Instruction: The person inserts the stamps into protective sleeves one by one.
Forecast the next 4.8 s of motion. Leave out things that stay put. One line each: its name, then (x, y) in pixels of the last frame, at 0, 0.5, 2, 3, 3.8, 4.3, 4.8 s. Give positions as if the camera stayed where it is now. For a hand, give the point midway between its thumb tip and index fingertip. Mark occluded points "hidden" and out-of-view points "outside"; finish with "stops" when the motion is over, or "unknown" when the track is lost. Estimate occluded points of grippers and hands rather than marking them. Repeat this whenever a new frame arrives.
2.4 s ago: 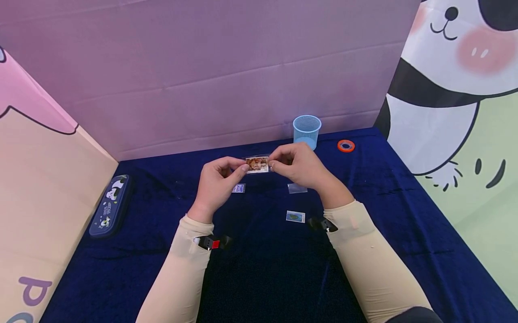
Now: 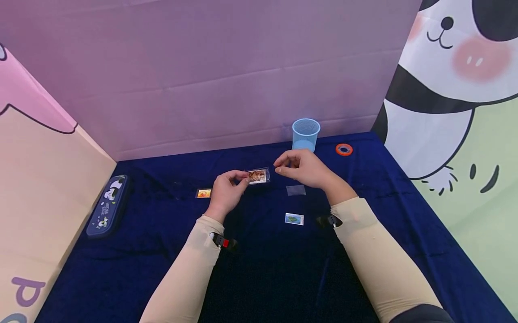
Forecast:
brown and white picture stamp: (257, 176) (258, 181) (264, 189) stops
clear plastic stamp sleeve: (259, 176) (260, 181) (266, 189) stops
blue and green stamp: (294, 219) (294, 219) (295, 218) (311, 183) (319, 170) stops
clear plastic stamp sleeve: (296, 190) (296, 190) (296, 190) (296, 190) (295, 190) (296, 184) (282, 176)
left hand: (259, 176) (262, 181) (266, 189) (276, 187) (296, 186) (300, 189) (287, 177)
right hand: (285, 169) (300, 189) (307, 218) (324, 182) (334, 171) stops

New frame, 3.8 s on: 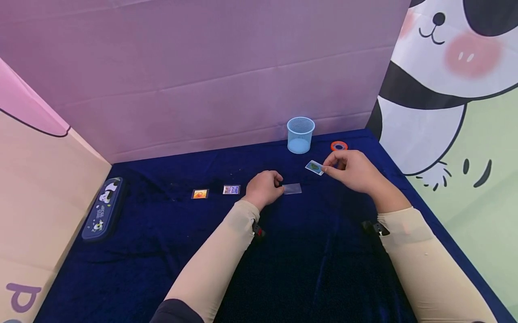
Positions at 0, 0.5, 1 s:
clear plastic stamp sleeve: (291, 188) (292, 183) (278, 175)
left hand: (293, 185) (297, 187) (283, 176)

